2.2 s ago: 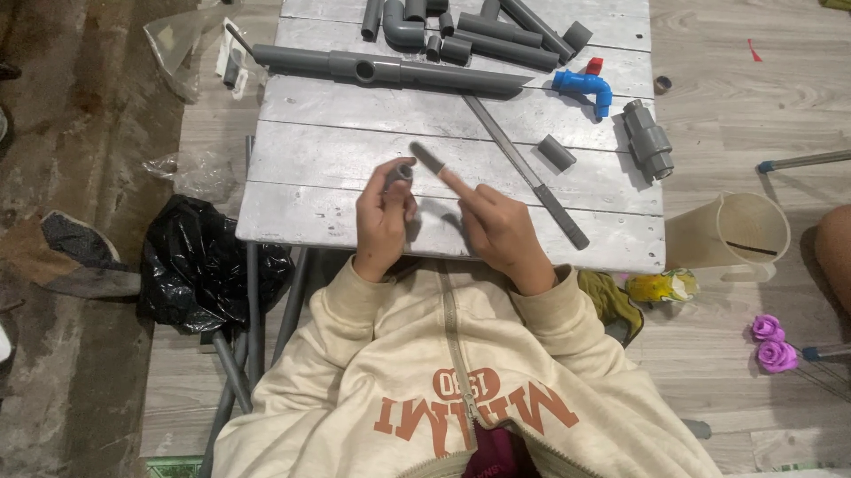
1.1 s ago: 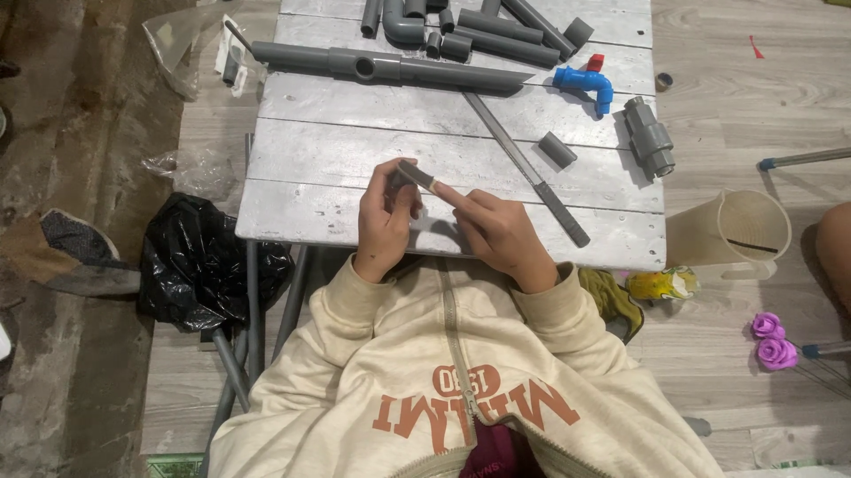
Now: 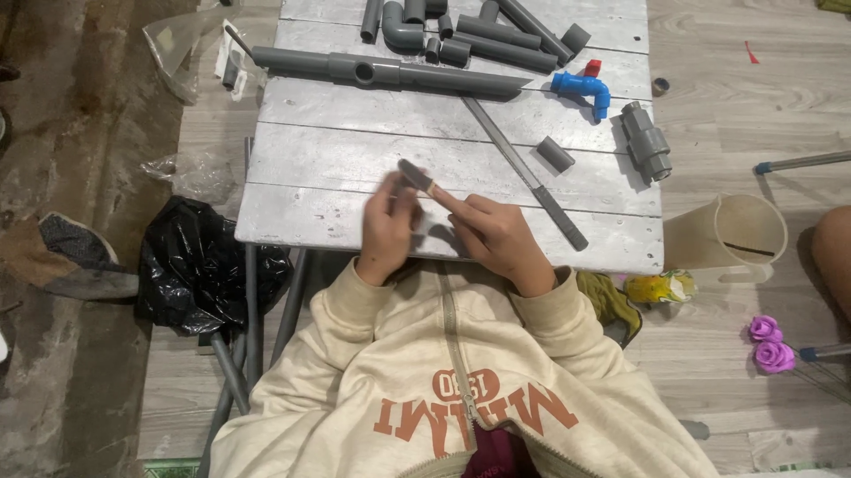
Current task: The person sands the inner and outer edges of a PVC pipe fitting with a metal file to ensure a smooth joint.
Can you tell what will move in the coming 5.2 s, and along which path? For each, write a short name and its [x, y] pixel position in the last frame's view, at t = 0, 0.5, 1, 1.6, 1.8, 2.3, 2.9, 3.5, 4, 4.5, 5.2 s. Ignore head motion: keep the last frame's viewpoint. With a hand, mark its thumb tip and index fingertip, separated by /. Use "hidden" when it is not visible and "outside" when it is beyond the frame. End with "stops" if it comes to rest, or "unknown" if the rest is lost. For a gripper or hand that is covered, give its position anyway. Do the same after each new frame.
flat metal file with black handle: [432, 189] [430, 188] [442, 173] [446, 179] [446, 178] [441, 188] [434, 198] stops
short gray PVC pipe fitting: [402, 189] [401, 187] [425, 191] [421, 192] [421, 190] [399, 181] [391, 180] [388, 181] [387, 181] [381, 179] [398, 195]
left hand: [423, 193]/[436, 189] [420, 194]/[435, 193] [435, 200]/[442, 201] [423, 195]/[438, 188] [425, 195]/[437, 185] [412, 187]/[415, 168] [401, 181]/[402, 162] [397, 187]/[399, 163] [399, 186]/[399, 164] [386, 183]/[396, 168] [406, 200]/[418, 191]
right hand: [456, 216]/[437, 184] [455, 217]/[436, 185] [463, 209]/[446, 176] [468, 206]/[454, 166] [467, 206]/[454, 166] [468, 209]/[446, 176] [461, 222]/[435, 189] [463, 221]/[436, 184] [466, 216]/[439, 179] [460, 223]/[432, 190] [458, 226]/[426, 196]

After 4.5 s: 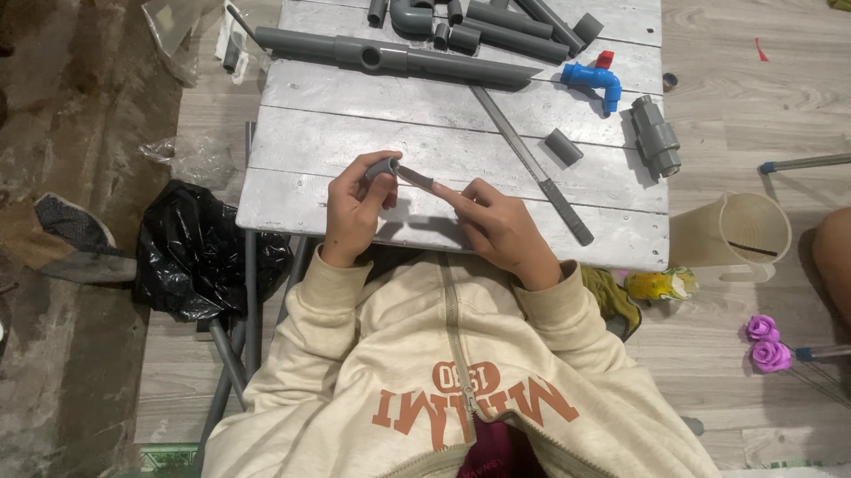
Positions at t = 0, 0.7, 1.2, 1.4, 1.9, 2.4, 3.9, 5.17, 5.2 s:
flat metal file with black handle: [431, 186] [432, 187] [428, 187] [436, 184] [438, 179] [433, 159] [422, 157] [412, 185] [409, 186]
short gray PVC pipe fitting: [383, 170] [400, 187] [393, 182] [413, 189] [423, 190] [413, 179] [424, 189] [428, 196] [428, 196]
left hand: [389, 173]/[399, 159] [409, 192]/[421, 183] [400, 182]/[416, 182] [425, 198]/[435, 187] [443, 204]/[441, 205] [413, 179]/[422, 173] [441, 196]/[441, 188] stops
right hand: [463, 217]/[435, 182] [460, 219]/[429, 189] [465, 217]/[434, 186] [466, 215]/[437, 180] [467, 214]/[438, 179] [471, 211]/[450, 170] [450, 214]/[441, 163] [469, 195]/[455, 175] [470, 194]/[456, 174]

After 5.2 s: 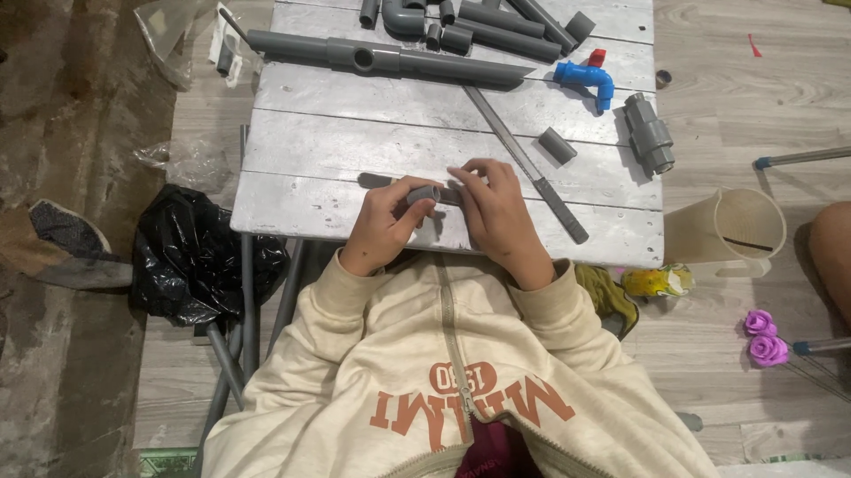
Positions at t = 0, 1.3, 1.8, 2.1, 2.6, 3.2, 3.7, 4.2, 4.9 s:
flat metal file with black handle: [403, 186] [432, 185] [442, 190] stops
short gray PVC pipe fitting: [422, 195] [477, 182] [472, 189] [484, 170] [454, 183] [457, 185] [488, 166] [454, 186] [469, 176]
left hand: [435, 201]/[438, 189] [415, 191]/[412, 189] [430, 206]/[427, 195] [434, 212]/[431, 194] stops
right hand: [463, 193]/[449, 173] [471, 190]/[476, 169] [465, 193]/[470, 177] [473, 174]/[479, 162] [455, 183]/[464, 174] [456, 184]/[465, 176] [469, 170]/[483, 164] [445, 190]/[454, 182] [452, 187]/[463, 176]

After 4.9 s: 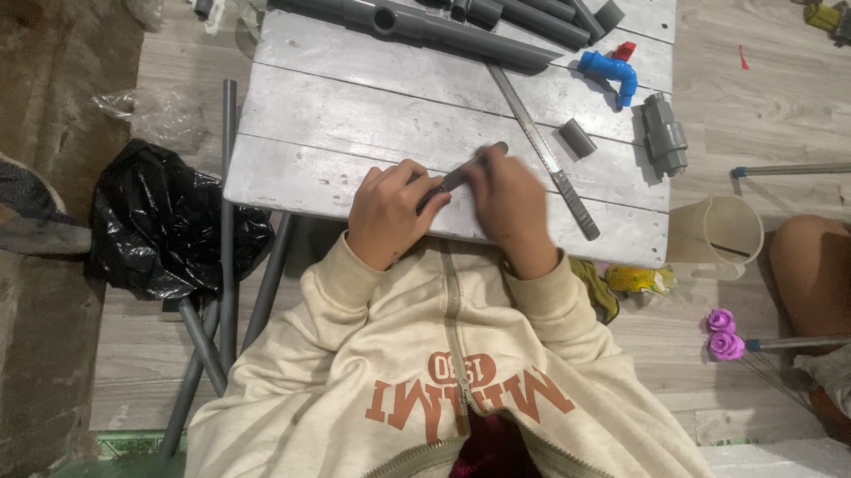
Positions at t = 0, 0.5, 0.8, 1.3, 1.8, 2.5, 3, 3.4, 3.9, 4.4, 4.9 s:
short gray PVC pipe fitting: [479, 162] [461, 172] [485, 160] [479, 158] [466, 168] [450, 180] [482, 161] [460, 174] [494, 154] [457, 175] [485, 161]
right hand: [460, 172]/[471, 161] [463, 170]/[472, 161] [481, 162]/[491, 151] [462, 176]/[471, 161] [466, 171]/[475, 157] [449, 183]/[455, 166] [482, 164]/[489, 153] [453, 182]/[461, 167] [482, 158]/[492, 151] [453, 181]/[457, 169] [479, 162]/[487, 153]

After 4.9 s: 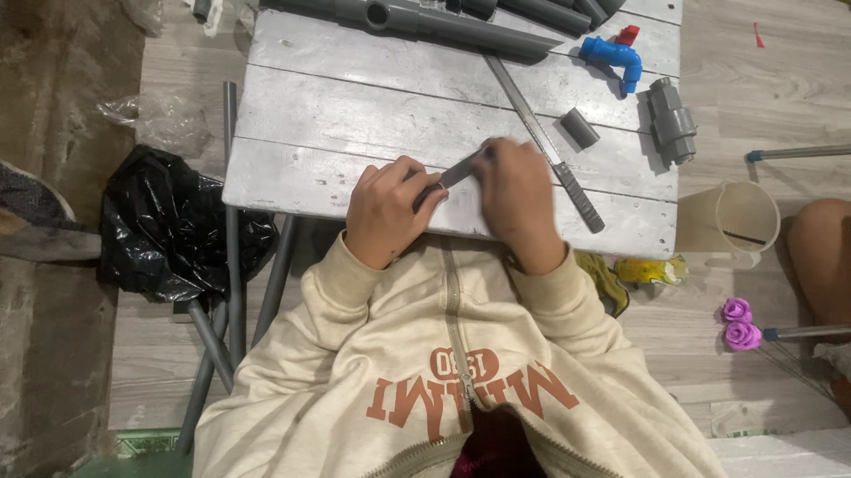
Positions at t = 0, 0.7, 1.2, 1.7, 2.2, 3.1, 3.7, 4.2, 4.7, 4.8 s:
short gray PVC pipe fitting: [487, 154] [461, 166] [500, 144] [456, 172] [497, 147] [497, 147] [484, 148] [459, 156] [492, 138] [459, 157]
right hand: [481, 156]/[490, 146] [463, 167]/[471, 157] [481, 153]/[489, 142] [452, 176]/[458, 161] [483, 151]/[492, 141] [481, 151]/[486, 145] [463, 165]/[470, 157] [460, 162]/[466, 149] [482, 144]/[490, 138] [461, 162]/[468, 146]

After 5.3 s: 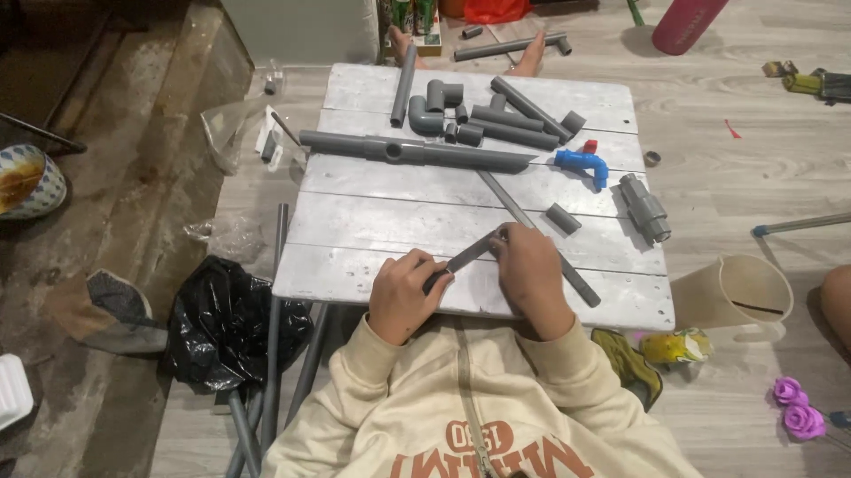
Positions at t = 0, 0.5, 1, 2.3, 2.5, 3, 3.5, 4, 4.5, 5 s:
short gray PVC pipe fitting: [503, 235] [472, 256] [475, 251] [488, 269] [485, 270] [488, 259] [473, 261] [485, 252] [464, 263] [487, 246]
right hand: [490, 240]/[499, 236] [463, 267]/[467, 257] [473, 252]/[481, 249] [495, 276]/[496, 261] [491, 278]/[495, 263] [488, 265]/[485, 249] [464, 271]/[468, 254] [473, 255]/[482, 246] [456, 272]/[464, 262] [475, 252]/[482, 243]

